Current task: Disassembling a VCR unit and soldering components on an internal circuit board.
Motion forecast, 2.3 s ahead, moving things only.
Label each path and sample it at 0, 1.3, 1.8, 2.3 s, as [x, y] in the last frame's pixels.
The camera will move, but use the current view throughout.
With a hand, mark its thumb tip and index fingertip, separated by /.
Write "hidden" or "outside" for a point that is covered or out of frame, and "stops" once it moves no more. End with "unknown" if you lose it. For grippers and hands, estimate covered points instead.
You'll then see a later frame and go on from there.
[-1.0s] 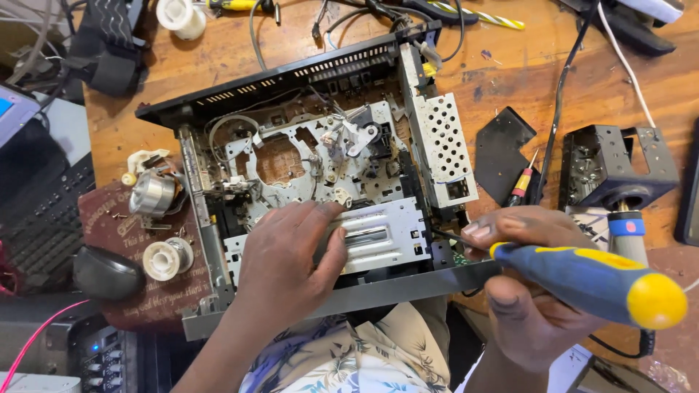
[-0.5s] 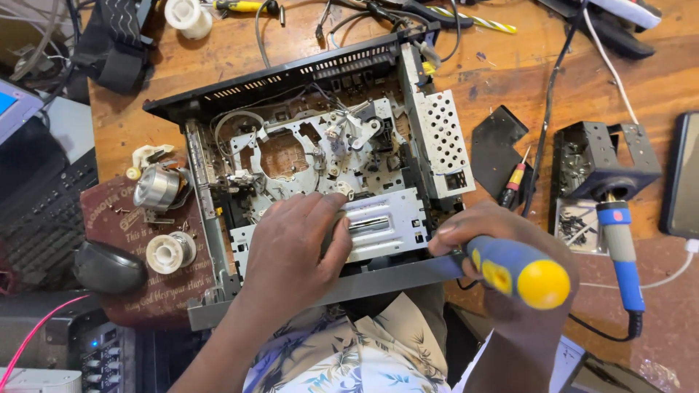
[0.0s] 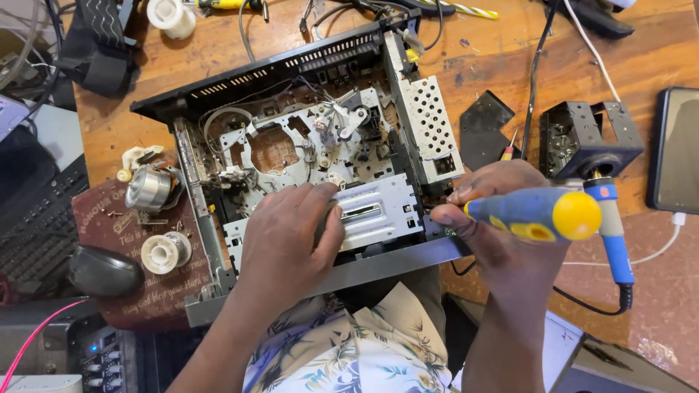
blue and yellow screwdriver: [513, 213] outside [513, 248] [507, 244]
open VCR unit: [315, 162] [315, 162] [316, 173] [317, 178]
left hand: [338, 210]/[339, 194] [307, 228]/[312, 198] [200, 303]/[210, 286] [225, 331]/[199, 289]
right hand: [439, 210]/[478, 203] [688, 228]/[665, 225] [500, 243]/[483, 214] [460, 263]/[474, 219]

